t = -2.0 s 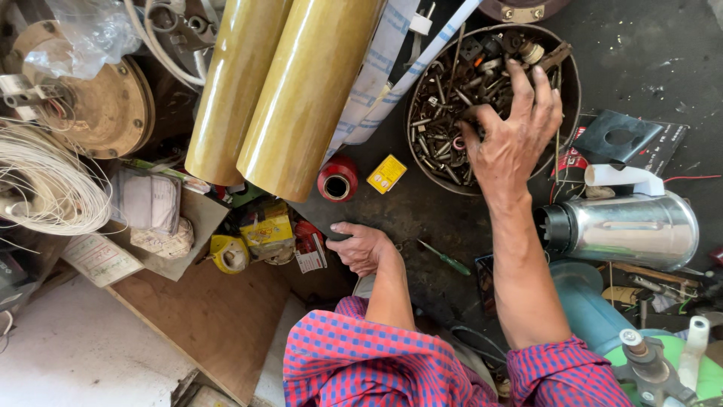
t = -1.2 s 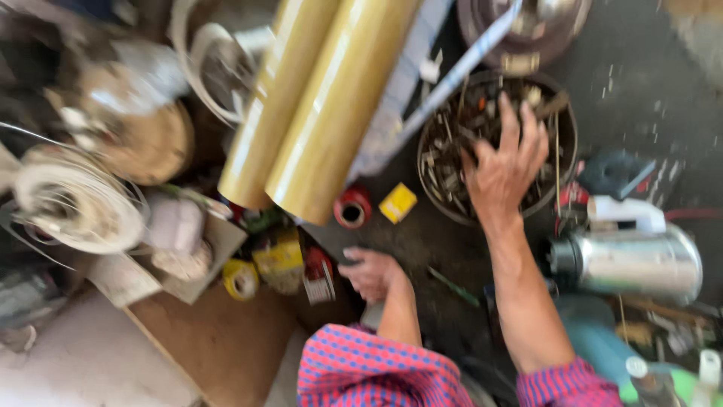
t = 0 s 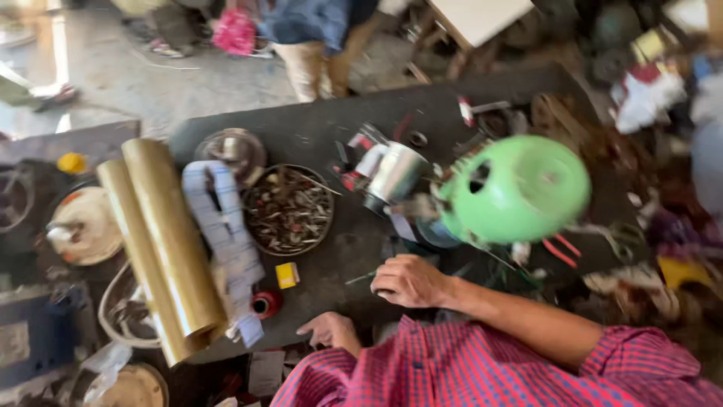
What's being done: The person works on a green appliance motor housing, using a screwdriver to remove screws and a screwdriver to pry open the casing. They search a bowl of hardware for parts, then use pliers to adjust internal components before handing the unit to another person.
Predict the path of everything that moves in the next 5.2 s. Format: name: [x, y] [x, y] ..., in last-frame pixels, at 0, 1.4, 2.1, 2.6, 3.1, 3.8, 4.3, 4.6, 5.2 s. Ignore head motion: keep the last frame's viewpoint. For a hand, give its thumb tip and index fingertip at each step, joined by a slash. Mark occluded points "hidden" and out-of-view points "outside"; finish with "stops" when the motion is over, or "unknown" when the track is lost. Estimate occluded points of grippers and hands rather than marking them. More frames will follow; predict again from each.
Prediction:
green motor housing: [514, 192] [524, 152] [517, 134] [527, 128] [539, 144] [545, 145] [548, 155] [540, 160] [531, 167]
left hand: [302, 323]/[312, 339] [617, 177]/[648, 88] [618, 137]/[618, 75] [632, 125]/[634, 62] [664, 141]/[642, 66] [665, 137]/[651, 47] [637, 188]/[692, 100] [637, 195]/[690, 111] [642, 191]/[660, 109]
right hand: [384, 303]/[381, 295] [553, 262]/[550, 256] [584, 234]/[581, 226] [582, 230]/[580, 223] [590, 225]/[630, 203] [575, 196]/[652, 170] [565, 205]/[640, 179] [552, 211]/[621, 188] [562, 220]/[618, 184]

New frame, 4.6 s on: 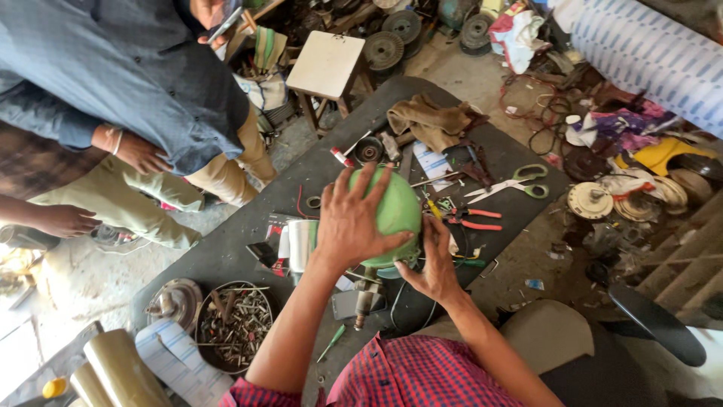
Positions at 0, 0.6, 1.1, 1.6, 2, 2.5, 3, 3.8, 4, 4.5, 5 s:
green motor housing: [382, 217] [379, 225] [382, 224] [392, 227] [392, 232] [418, 229] [422, 213] [400, 217] [395, 211] [397, 177] [400, 165]
left hand: [407, 236]/[387, 163] [415, 226]/[377, 167] [419, 225]/[380, 165] [422, 230]/[384, 168] [408, 231]/[371, 178] [380, 296]/[333, 251] [392, 368]/[370, 335] [410, 308]/[411, 300] [412, 298]/[410, 293] [411, 256]/[411, 260] [412, 240]/[413, 244]
right hand: [398, 261]/[426, 216] [410, 264]/[426, 212] [413, 261]/[429, 212] [416, 264]/[435, 218] [415, 267]/[432, 223] [439, 277]/[456, 236] [488, 266]/[489, 259] [388, 268]/[390, 220] [367, 244]/[370, 193] [373, 173]/[380, 130] [383, 150]/[390, 111]

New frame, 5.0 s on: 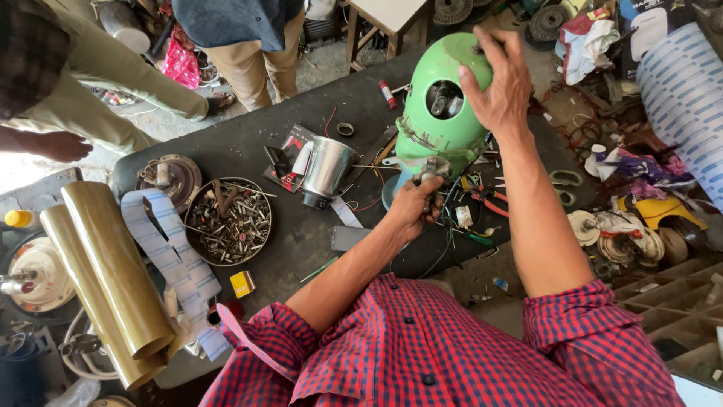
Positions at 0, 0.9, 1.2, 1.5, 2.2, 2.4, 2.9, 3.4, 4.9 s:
green motor housing: [445, 104] [435, 112] [437, 95] [438, 95] [444, 93] [443, 93] [442, 95] [441, 93] [433, 93]
red-handled pliers: [488, 199] [488, 199] [488, 194] [481, 193] [505, 196] [502, 179] [501, 161] [501, 159] [492, 163]
right hand: [460, 69]/[479, 31] [486, 220]/[485, 216] [490, 205]/[493, 193] [493, 208]/[494, 183] [522, 217]/[533, 188] [518, 200]/[524, 166] [525, 183]/[524, 152] [525, 185]/[521, 151] [517, 177]/[515, 152]

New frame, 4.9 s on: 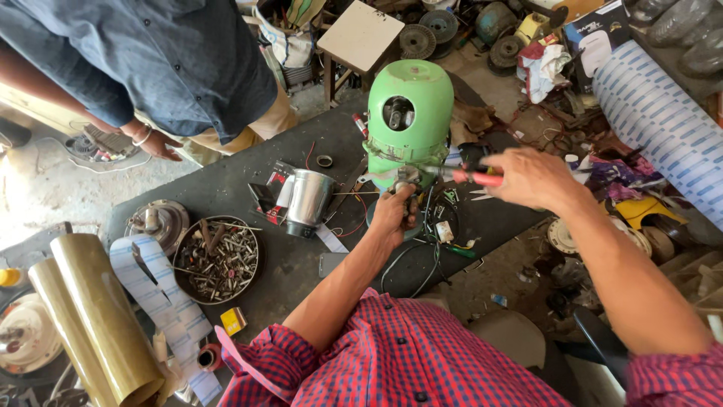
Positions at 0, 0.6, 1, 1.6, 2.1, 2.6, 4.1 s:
green motor housing: [409, 120] [412, 117] [412, 117] [406, 137] [408, 140] [412, 132] [410, 128]
red-handled pliers: [465, 175] [465, 172] [467, 164] [505, 207] [489, 219] [490, 228] [490, 228]
left hand: [412, 185]/[411, 191] [413, 185]/[412, 191] [415, 185]/[415, 189] [411, 197]/[409, 202] [412, 194]/[408, 202] [415, 192]/[411, 198] [417, 200]/[416, 212]
right hand: [490, 186]/[486, 165] [487, 189]/[486, 158] [489, 183]/[488, 153] [508, 232]/[522, 222] [489, 246]/[504, 220] [466, 223]/[463, 214] [412, 166]/[406, 145]

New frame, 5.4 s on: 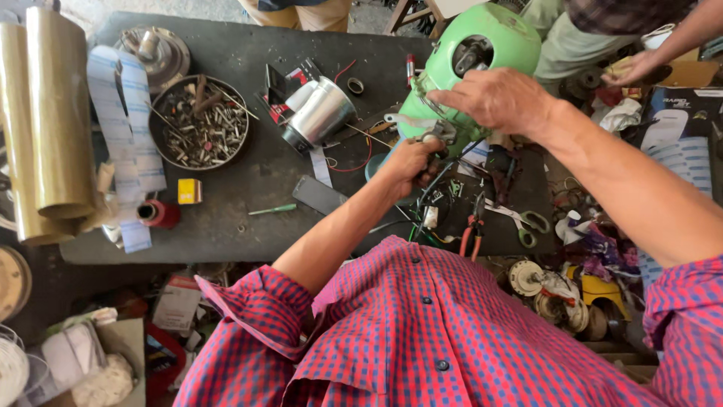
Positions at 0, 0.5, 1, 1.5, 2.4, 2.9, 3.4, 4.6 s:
green motor housing: [477, 70] [471, 73] [471, 74] [470, 72] [465, 80] [465, 82] [462, 82] [452, 81]
right hand: [466, 101]/[430, 92] [463, 92]/[435, 89] [456, 96]/[433, 82] [452, 89]/[428, 83] [454, 97]/[425, 78] [453, 96]/[432, 91] [455, 103]/[452, 100] [455, 96]/[456, 97]

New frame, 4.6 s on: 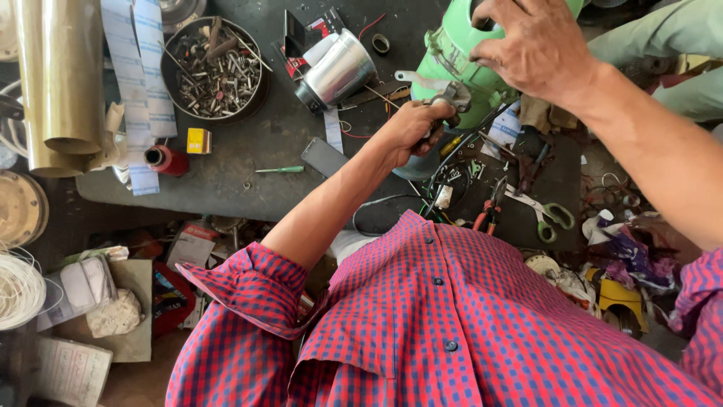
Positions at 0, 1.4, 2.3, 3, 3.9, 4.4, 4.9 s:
green motor housing: [488, 43] [478, 44] [469, 47] [478, 60] [483, 60] [488, 44] [488, 32]
left hand: [451, 108]/[451, 124] [442, 120]/[442, 131] [436, 123]/[435, 135] [437, 133]/[433, 146] [436, 136]/[434, 146] [438, 127]/[432, 140] [438, 121]/[427, 140]
right hand: [487, 59]/[487, 60] [469, 84]/[461, 71] [459, 87]/[460, 74] [457, 98]/[459, 82] [478, 92]/[466, 87] [474, 77]/[471, 73] [474, 71]/[476, 70]

